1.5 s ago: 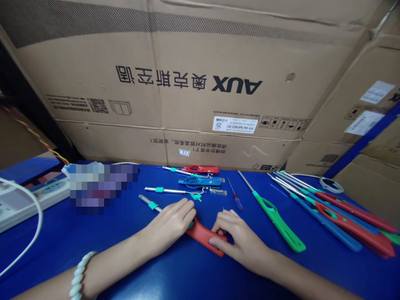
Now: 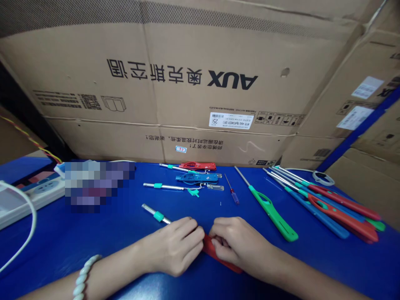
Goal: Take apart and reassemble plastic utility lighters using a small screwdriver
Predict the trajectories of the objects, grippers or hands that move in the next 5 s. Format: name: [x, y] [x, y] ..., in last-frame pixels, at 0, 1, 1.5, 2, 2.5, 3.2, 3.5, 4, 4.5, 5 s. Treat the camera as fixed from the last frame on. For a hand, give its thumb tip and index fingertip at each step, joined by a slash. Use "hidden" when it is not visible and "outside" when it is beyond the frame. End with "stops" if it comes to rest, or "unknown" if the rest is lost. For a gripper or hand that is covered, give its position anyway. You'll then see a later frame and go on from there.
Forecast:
orange utility lighter body: [211, 248] [204, 228] [202, 237] [201, 241] [199, 238] [199, 242] [200, 242] [206, 229] [208, 223] [208, 225]
metal nozzle tube with teal collar and wires: [159, 216] [137, 223] hidden hidden hidden [138, 277] [138, 281] [142, 295] hidden hidden
left hand: [199, 246]/[198, 245] [195, 222]/[195, 229] [191, 235]/[189, 243] [191, 239]/[187, 248] [191, 237]/[192, 246] [187, 243]/[191, 250] [188, 243]/[192, 249] [186, 246]/[190, 251] [192, 249]/[198, 248] [191, 243]/[197, 243]
right hand: [217, 243]/[220, 252] [210, 231]/[206, 227] [209, 240]/[203, 232] [207, 243]/[202, 236] [203, 243]/[197, 234] [207, 238]/[203, 246] [207, 237]/[203, 245] [212, 249]/[202, 245] [213, 249]/[202, 247] [210, 250]/[200, 248]

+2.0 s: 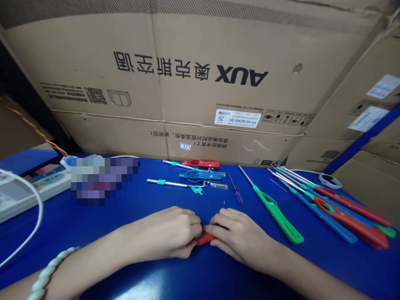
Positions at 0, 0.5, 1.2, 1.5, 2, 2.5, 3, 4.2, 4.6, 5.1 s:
orange utility lighter body: [204, 238] [203, 235] [203, 240] [203, 240] [210, 227] [211, 222] [211, 223] [211, 238] [213, 237] [214, 235]
orange lighter cover half: hidden hidden hidden hidden hidden hidden hidden [196, 205] [206, 199] [206, 199]
metal nozzle tube with teal collar and wires: hidden hidden [142, 272] [142, 276] [145, 289] hidden hidden [136, 262] [135, 264] hidden
left hand: [195, 237]/[191, 245] [195, 234]/[195, 243] [191, 241]/[195, 247] [192, 240]/[196, 247] [190, 243]/[194, 248] [196, 247]/[202, 246] [195, 241]/[200, 240] [182, 195]/[184, 200] [205, 258]/[205, 237] [203, 233]/[209, 237]
right hand: [211, 241]/[206, 234] [207, 241]/[201, 232] [212, 237]/[207, 244] [212, 235]/[207, 243] [217, 247]/[206, 243] [218, 248]/[206, 245] [214, 249]/[204, 246] [226, 199]/[225, 204] [224, 199]/[224, 204] [217, 205]/[209, 205]

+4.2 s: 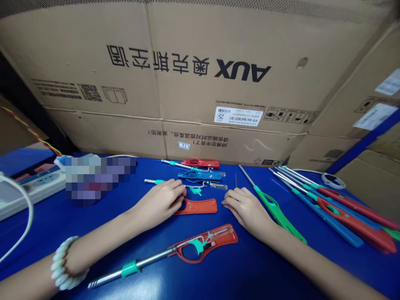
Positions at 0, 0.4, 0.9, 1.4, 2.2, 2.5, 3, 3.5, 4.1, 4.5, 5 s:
orange utility lighter body: [209, 242] [212, 241] [213, 238] [212, 236] [207, 221] stops
orange lighter cover half: [195, 207] [204, 203] stops
metal nozzle tube with teal collar and wires: [130, 268] [129, 270] hidden hidden [131, 215] [144, 214] [145, 216] [149, 211] [145, 213] stops
teal plastic trigger: [198, 245] [197, 245] [203, 244] [200, 240] [195, 220] [198, 256] stops
clear fuel tank: [222, 232] [221, 232] [220, 229] [221, 229] [215, 217] [214, 217] [211, 218] [213, 215] stops
left hand: [180, 196]/[182, 201] [203, 265]/[203, 241] [201, 236]/[208, 240] [200, 234]/[204, 238] [195, 215]/[197, 220] [201, 236]/[198, 231] [200, 216]/[198, 223] [204, 227]/[204, 213] [201, 237]/[202, 214] [200, 241]/[204, 217] [201, 219]/[199, 220]
right hand: [226, 201]/[225, 206] [224, 201]/[223, 206] [217, 207]/[208, 207] [216, 209]/[211, 210] [214, 228]/[211, 218] [215, 227]/[210, 217] [213, 225]/[209, 217] [213, 224]/[213, 215] [214, 220]/[214, 218] [218, 212]/[217, 219] [220, 213]/[216, 219]

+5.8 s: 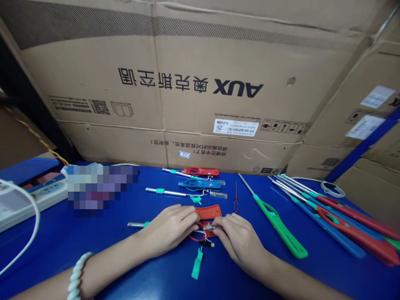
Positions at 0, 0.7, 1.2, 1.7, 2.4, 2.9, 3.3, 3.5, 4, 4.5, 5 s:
orange lighter cover half: [203, 212] [203, 212] [203, 212] [203, 212] [203, 212] [203, 212] [203, 212] [203, 212] [203, 212] [215, 215] [221, 225]
clear fuel tank: [214, 227] [228, 207] [213, 238] [217, 240] [232, 206] [234, 202] [237, 201] [238, 200] [239, 200] [242, 204] [245, 200]
left hand: [199, 226]/[196, 227] [194, 228]/[188, 239] [208, 241]/[202, 247] [211, 242]/[208, 257] [216, 206]/[213, 217] [210, 215]/[209, 215] [215, 214]/[218, 216] [223, 217]/[224, 221] [220, 209]/[219, 212] [205, 217]/[208, 216] [211, 227]/[214, 226]
right hand: [217, 228]/[214, 230] [233, 206]/[229, 209] [219, 236]/[214, 238] [224, 239]/[214, 241] [236, 206]/[230, 210] [237, 204]/[232, 205] [240, 201]/[235, 202] [240, 200]/[236, 202] [240, 200]/[236, 202] [237, 203]/[236, 203] [241, 200]/[239, 199]

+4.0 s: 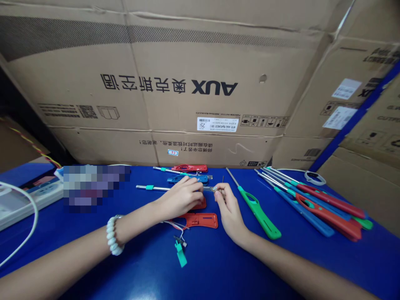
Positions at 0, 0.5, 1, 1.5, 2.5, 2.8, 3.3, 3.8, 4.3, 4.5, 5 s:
orange utility lighter body: [196, 220] [196, 220] [196, 220] [201, 222] [194, 197] [189, 198] stops
orange lighter cover half: [200, 204] [191, 204] [197, 212] [199, 217] [193, 195] [189, 195] stops
metal nozzle tube with teal collar and wires: [122, 214] [122, 214] [122, 214] [122, 214] [122, 214] [142, 217] [162, 209] [131, 207] stops
teal plastic trigger: [181, 255] [181, 255] [181, 255] [181, 255] [181, 255] [181, 255] [181, 255] [181, 255] [179, 234] [174, 225] [169, 223]
clear fuel tank: [217, 191] [219, 194] [222, 191] [222, 191] [212, 197] [202, 209] stops
left hand: [202, 200]/[201, 203] [188, 208]/[191, 207] [191, 216]/[195, 216] [192, 230]/[196, 220] [185, 205]/[190, 197] [162, 222]/[164, 218] [165, 207]/[164, 213] [167, 220]/[172, 216] [170, 232]/[179, 239] [164, 220]/[171, 229] [164, 221]/[168, 230]
right hand: [217, 191]/[215, 193] [214, 194]/[214, 194] [218, 191]/[218, 190] [217, 191]/[218, 190] [207, 198]/[205, 198] [201, 211]/[196, 208] [184, 251]/[183, 242] [188, 239]/[182, 235] [218, 189]/[215, 192] [231, 177]/[229, 179] [243, 184]/[249, 189]

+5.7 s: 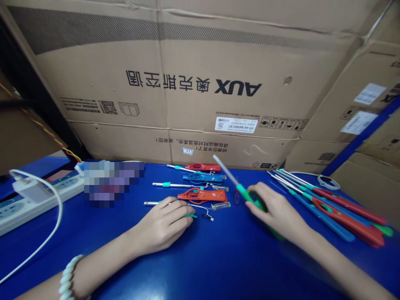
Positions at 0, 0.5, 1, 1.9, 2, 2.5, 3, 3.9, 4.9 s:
green utility lighter: [258, 205] [219, 259] [220, 268] [237, 262] [246, 247] [227, 248] [222, 248] [208, 245] [216, 249]
small red-handled screwdriver: [237, 196] [237, 196] [237, 196] [237, 196] [237, 196] [237, 196] [237, 196] [251, 199] [245, 243]
left hand: [188, 222]/[193, 224] [211, 267]/[209, 249] [213, 270]/[207, 256] [206, 259]/[199, 248] [199, 241]/[193, 234] [197, 247]/[204, 241] [203, 257]/[211, 245] [193, 259]/[221, 251] [195, 263]/[229, 255]
right hand: [249, 201]/[247, 195] [221, 270]/[221, 259] [229, 282]/[233, 283] [240, 273]/[262, 286] [246, 255]/[264, 270] [227, 262]/[228, 255] [225, 268]/[213, 236] [255, 196]/[248, 197] [249, 250]/[235, 236]

